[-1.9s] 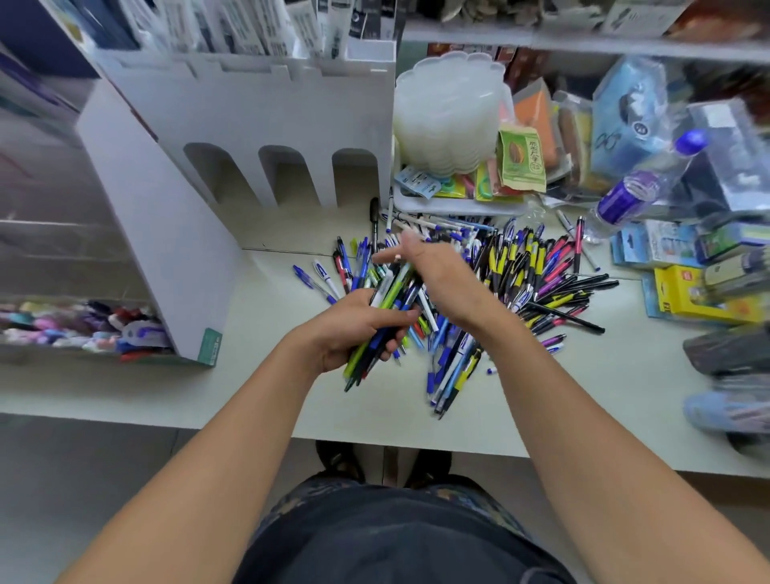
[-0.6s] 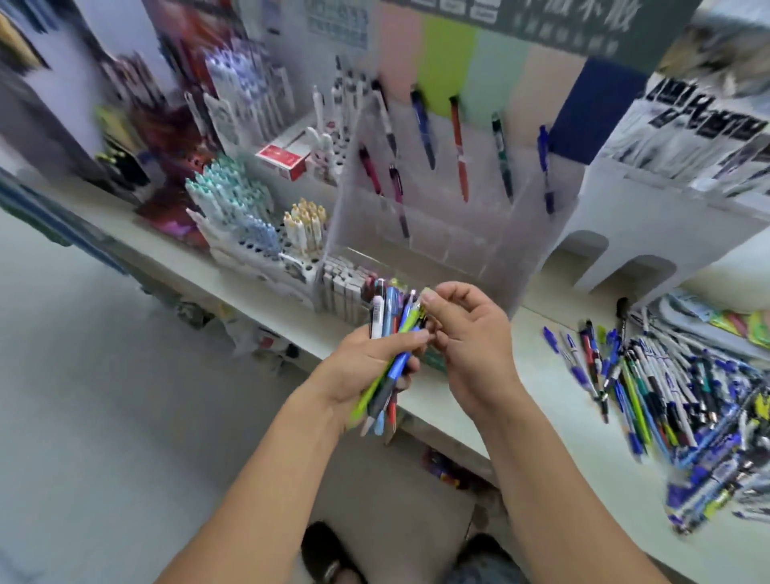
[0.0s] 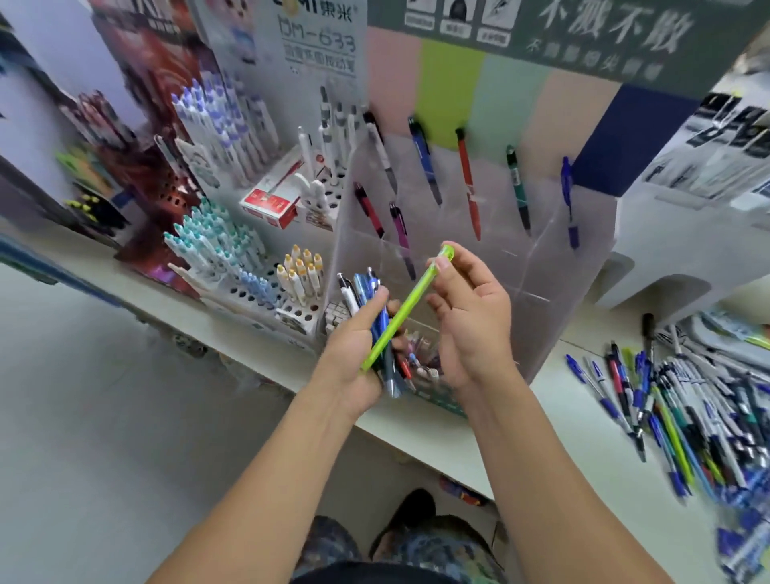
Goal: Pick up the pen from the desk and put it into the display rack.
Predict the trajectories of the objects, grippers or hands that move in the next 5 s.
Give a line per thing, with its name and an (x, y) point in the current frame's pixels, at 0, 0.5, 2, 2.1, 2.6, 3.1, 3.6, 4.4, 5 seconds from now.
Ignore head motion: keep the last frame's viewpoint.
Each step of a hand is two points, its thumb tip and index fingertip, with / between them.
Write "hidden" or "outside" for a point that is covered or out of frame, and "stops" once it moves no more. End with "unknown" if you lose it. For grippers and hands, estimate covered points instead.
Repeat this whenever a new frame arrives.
bunch of assorted pens: (378, 331) (366, 278) (367, 248) (360, 251) (348, 245) (367, 262) (364, 271) (357, 275) (363, 270)
lime green pen: (408, 307) (443, 212) (405, 202) stops
pair of blue and black pens: hidden (374, 290) (400, 249) (453, 179) (421, 158) stops
light blue pen: hidden hidden (355, 244) (348, 245) (339, 238) (360, 254) (459, 178) (412, 202) (412, 202)
red pen: hidden hidden (375, 240) (366, 242) (355, 237) (363, 252) (370, 266) (356, 288) (352, 261)
white and black pen: (353, 307) (358, 255) (369, 231) (359, 231) (338, 223) (366, 246) (362, 251) (352, 271) (349, 256)
left hand: (396, 288)/(402, 307) (392, 259)/(391, 255) (394, 231)/(393, 238) (382, 226)/(390, 237) (369, 223)/(392, 219) (402, 253)/(398, 252) (392, 246)/(405, 247) (369, 236)/(396, 243) (372, 232)/(396, 245)
right hand: (437, 264)/(440, 249) (452, 220)/(455, 203) (412, 215)/(408, 216) (467, 144)/(460, 143) (413, 139)/(421, 135) (387, 219)/(392, 233) (494, 168)/(491, 168) (363, 240)/(375, 234) (386, 231)/(381, 228)

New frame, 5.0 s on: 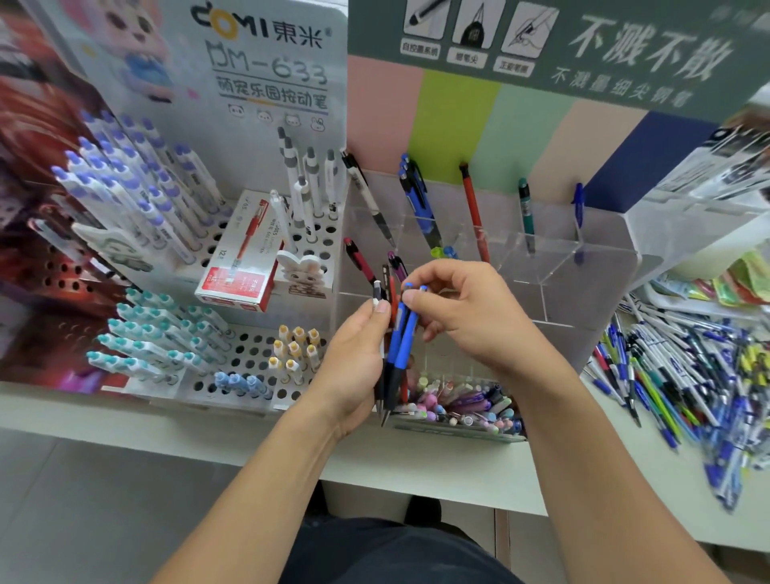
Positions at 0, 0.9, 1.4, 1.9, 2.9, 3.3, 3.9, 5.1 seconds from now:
bunch of assorted pens: (389, 347) (364, 307) (361, 317) hidden hidden hidden hidden hidden
pair of blue and black pens: (401, 349) (438, 170) (417, 215) (417, 215) (417, 215) (417, 215) (417, 215) hidden
red pen: (390, 352) (374, 304) (371, 311) (571, 171) hidden hidden (476, 217) (476, 217)
white and black pen: (370, 337) (357, 311) (356, 321) (397, 327) (401, 147) (367, 187) (363, 200) hidden
left hand: (388, 300)/(418, 308) (372, 270)/(395, 265) (362, 273)/(402, 276) (411, 283)/(439, 292) (335, 283)/(345, 271) (305, 278)/(316, 272) (403, 312)/(410, 317) (652, 377)/(589, 376)
right hand: (407, 298)/(403, 297) (435, 139)/(431, 125) (414, 188)/(431, 156) (598, 146)/(589, 131) (397, 123)/(399, 143) (377, 177)/(375, 158) (509, 245)/(496, 264) (730, 432)/(726, 436)

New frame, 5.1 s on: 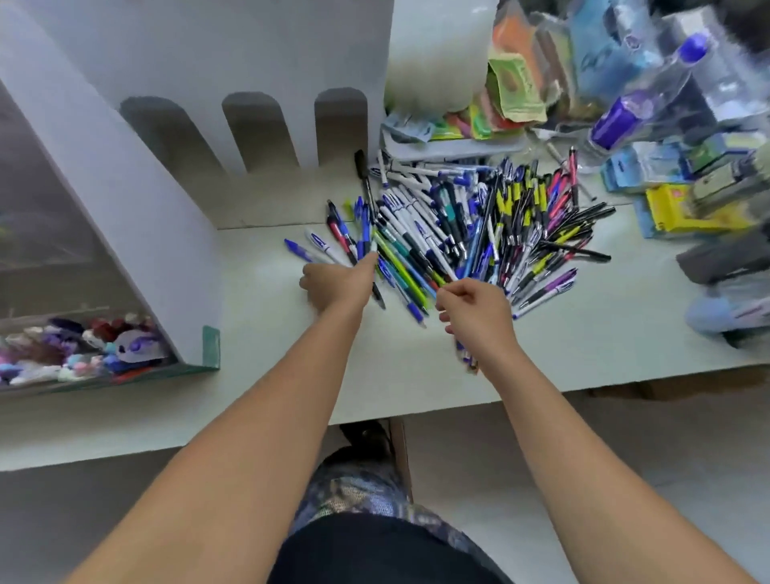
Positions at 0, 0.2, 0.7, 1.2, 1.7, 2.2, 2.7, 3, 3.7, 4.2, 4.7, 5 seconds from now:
bunch of assorted pens: (373, 253) (379, 252) (395, 267) (415, 282) (409, 243) (436, 247) (397, 209) (394, 272) outside outside outside outside
lime green pen: hidden hidden hidden hidden (413, 242) (441, 271) (402, 202) (394, 258) (77, 558) outside outside outside
teal pen: hidden hidden hidden hidden hidden hidden hidden hidden (65, 550) outside outside outside
blue and clear pen: hidden hidden hidden hidden hidden hidden (383, 201) (380, 268) (34, 547) outside outside outside
left hand: (377, 249)/(323, 265) (412, 246)/(349, 251) (412, 269)/(402, 285) (431, 278)/(434, 279) (431, 239)/(433, 247) (471, 251)/(455, 252) (401, 160)/(392, 174) (384, 221)/(381, 223) (53, 517)/(86, 473) outside outside outside
right hand: (440, 292)/(434, 297) (452, 284)/(445, 287) (442, 302)/(441, 308) (450, 271)/(451, 281) (464, 221)/(454, 245) (420, 147)/(405, 149) (546, 135)/(490, 137) (467, 203)/(406, 213) (17, 467)/(10, 438) outside outside outside

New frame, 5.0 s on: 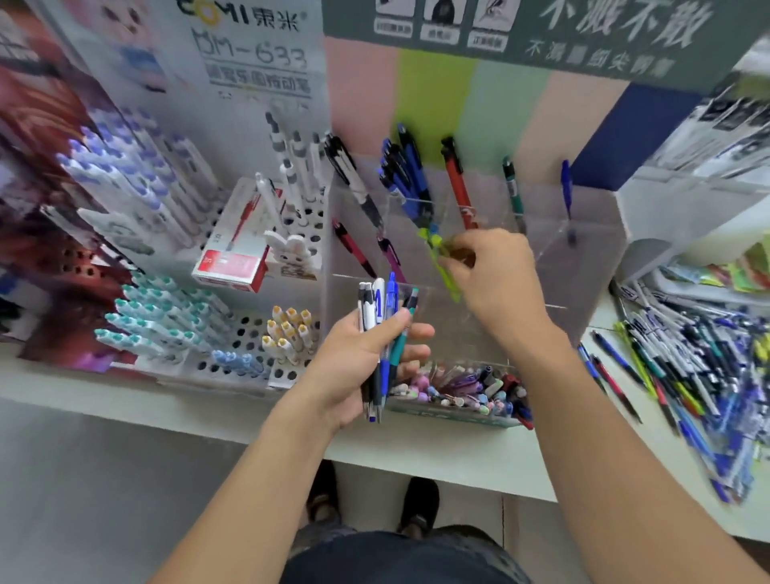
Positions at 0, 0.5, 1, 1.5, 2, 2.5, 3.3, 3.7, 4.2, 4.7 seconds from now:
bunch of assorted pens: (380, 347) (366, 304) (423, 278) (414, 289) (353, 297) (432, 295) (437, 286) (427, 295) (386, 313) (401, 322)
teal pen: (401, 337) (460, 250) (557, 183) (526, 210) (526, 210) (526, 210) hidden hidden hidden hidden
blue and clear pen: (387, 340) (378, 299) (438, 267) (441, 275) (453, 229) (651, 220) hidden hidden (566, 202) (566, 202)
white pen with blue clip: (378, 337) (366, 289) (428, 262) (423, 272) (356, 280) (455, 269) (458, 272) (452, 273) (528, 223) (481, 255)
left hand: (408, 310)/(414, 311) (394, 270)/(404, 270) (445, 264)/(466, 277) (448, 260)/(464, 254) (369, 268)/(386, 261) (459, 251)/(483, 261) (465, 244)/(473, 244) (457, 252)/(465, 248) (417, 266)/(435, 268) (413, 283)/(445, 280)
right hand: (443, 255)/(444, 248) (513, 213)/(495, 215) (583, 144)/(576, 135) (447, 236)/(446, 254) (479, 211)/(466, 195) (700, 207)/(685, 211) (512, 209)/(534, 184) (526, 150)/(541, 180) (562, 202)/(556, 204) (489, 243)/(482, 248)

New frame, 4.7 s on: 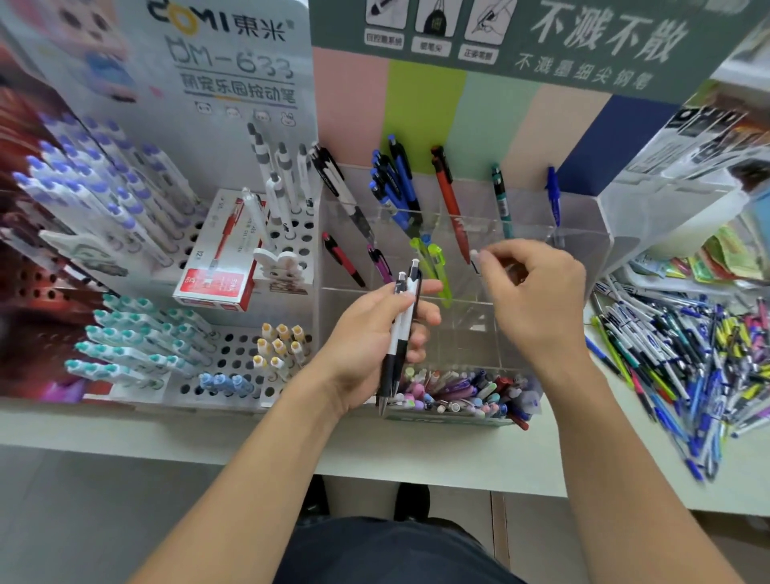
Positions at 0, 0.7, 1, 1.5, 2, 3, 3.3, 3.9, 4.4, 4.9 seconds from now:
bunch of assorted pens: (399, 335) (361, 266) (379, 119) (339, 178) (344, 192) stops
bunch of assorted pens: hidden hidden hidden hidden hidden (602, 371) (611, 362) (636, 366) (629, 365) (738, 407)
blue and clear pen: hidden hidden hidden hidden hidden hidden (738, 450) (738, 450) (697, 455) (763, 374)
pair of pink and black pens: hidden hidden hidden hidden hidden hidden hidden hidden (609, 364) (713, 409)
left hand: (410, 295)/(441, 290) (380, 287)/(372, 258) (322, 250)/(308, 218) (288, 249)/(296, 248) (331, 262)/(336, 261) (611, 389)/(548, 377) (639, 360)/(578, 357) (640, 359)/(613, 361) (618, 362)/(614, 363) (734, 406)/(734, 402)
right hand: (483, 252)/(476, 256) (343, 262)/(338, 254) (369, 93)/(367, 85) (321, 144)/(325, 135) (367, 138)/(343, 111) (704, 424)/(702, 435) (723, 399)/(716, 405) (737, 386)/(730, 391) (665, 453)/(688, 450) (724, 328)/(703, 319)

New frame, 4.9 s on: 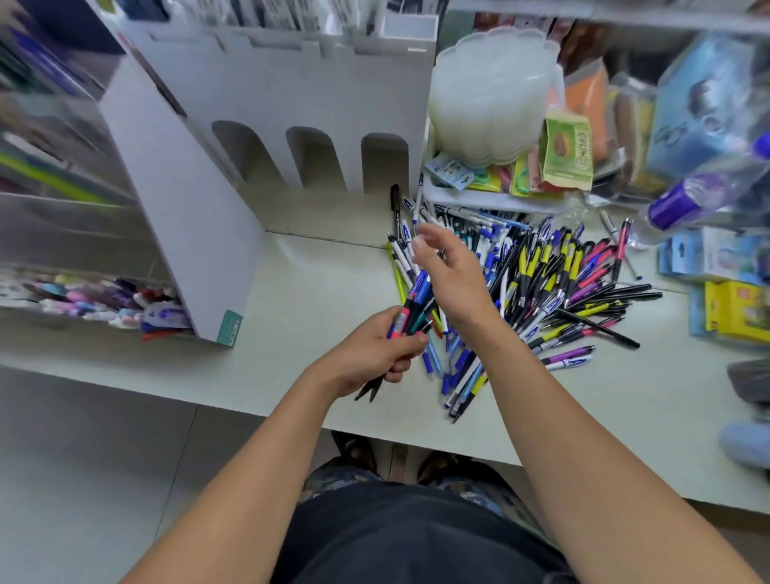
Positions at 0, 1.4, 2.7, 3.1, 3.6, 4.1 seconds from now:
bunch of assorted pens: (397, 335) (167, 434) outside outside outside outside
blue and clear pen: (416, 295) (147, 406) outside outside outside outside
pair of pink and black pens: (392, 337) (155, 438) outside outside outside outside
left hand: (422, 336)/(421, 331) (207, 403)/(225, 384) outside outside outside outside
right hand: (413, 241)/(410, 233) (176, 358)/(174, 352) outside outside outside outside

